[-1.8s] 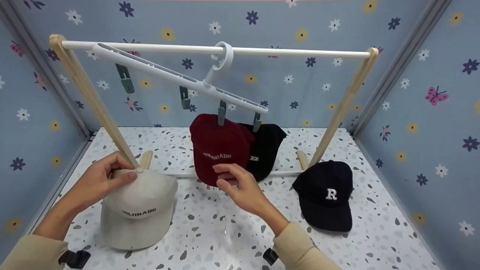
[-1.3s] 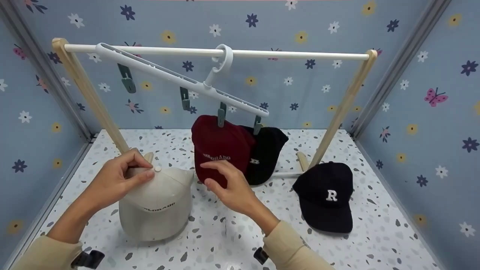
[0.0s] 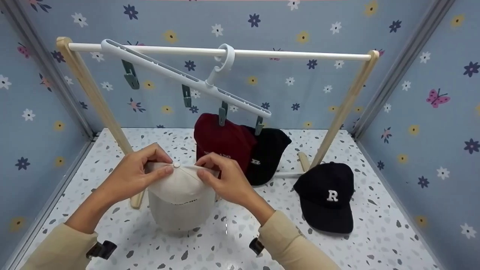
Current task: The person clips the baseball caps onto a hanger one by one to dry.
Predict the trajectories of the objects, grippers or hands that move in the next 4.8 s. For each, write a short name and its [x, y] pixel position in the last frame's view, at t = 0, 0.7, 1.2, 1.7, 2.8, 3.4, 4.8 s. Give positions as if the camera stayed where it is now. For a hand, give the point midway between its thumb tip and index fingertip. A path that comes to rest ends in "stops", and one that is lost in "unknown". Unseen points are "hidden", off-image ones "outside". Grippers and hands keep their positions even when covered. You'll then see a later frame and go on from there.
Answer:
white Colorado baseball cap: [181, 197] [182, 184] [182, 174] [182, 166] [184, 158] stops
left hand: [167, 163] [162, 146] [163, 131] [166, 122] [171, 114] [171, 115] [168, 116]
right hand: [192, 166] [189, 152] [190, 138] [192, 131] [187, 90] [182, 90] [177, 95]

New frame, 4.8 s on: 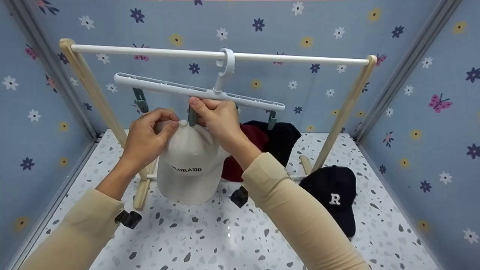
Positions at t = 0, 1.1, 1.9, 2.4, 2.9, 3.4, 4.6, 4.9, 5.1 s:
white Colorado baseball cap: [190, 163] [189, 163] [191, 161] [192, 159] [192, 156] [204, 148] stops
left hand: [173, 118] [175, 114] [175, 115] [175, 115] [169, 114] [166, 119] [224, 170] [242, 174] [249, 175]
right hand: [183, 98] [185, 100] [185, 102] [190, 104] [216, 118] [254, 130] [323, 155] [337, 160] [339, 162]

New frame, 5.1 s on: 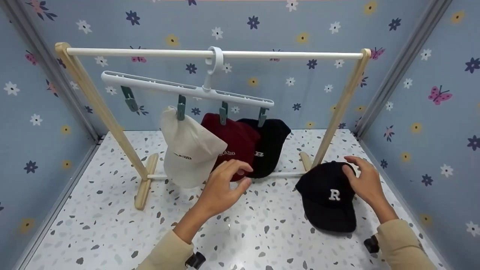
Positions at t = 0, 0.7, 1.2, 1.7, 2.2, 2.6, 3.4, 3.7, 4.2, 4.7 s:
navy baseball cap with white R: [328, 196] [328, 196] [329, 202] [320, 204] [312, 205] [295, 207] [268, 206] [260, 207] [241, 208] [226, 207]
left hand: [246, 173] [254, 174] [253, 175] [252, 172] [255, 171] [260, 175] [253, 175] [247, 175] [231, 174] [216, 168]
right hand: [338, 158] [337, 156] [336, 163] [325, 166] [312, 167] [294, 171] [269, 169] [263, 170] [248, 172] [235, 169]

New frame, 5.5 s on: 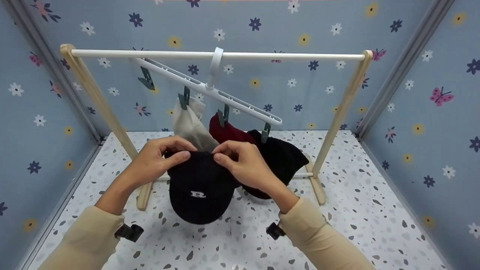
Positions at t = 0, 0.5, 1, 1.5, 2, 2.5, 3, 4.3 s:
navy baseball cap with white R: [201, 186] [188, 180] [181, 173] [175, 164] [171, 156] [167, 152] [168, 145] [181, 145]
left hand: [188, 149] [174, 140] [165, 132] [158, 122] [155, 112] [152, 106] [153, 99] [154, 58]
right hand: [209, 153] [195, 146] [186, 138] [180, 129] [174, 120] [168, 113] [168, 106] [170, 102]

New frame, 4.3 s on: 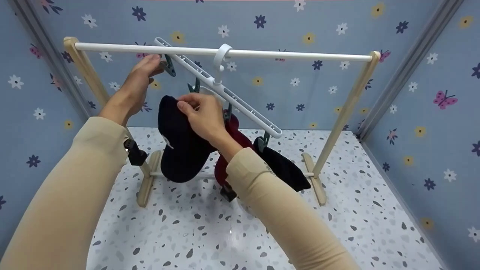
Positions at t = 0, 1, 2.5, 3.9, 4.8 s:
navy baseball cap with white R: [183, 143] [185, 142] [179, 151] [177, 149] [171, 149]
left hand: [158, 53] [155, 62] [149, 77] [153, 91] [142, 100]
right hand: [173, 99] [176, 98] [165, 105] [168, 107] [209, 120]

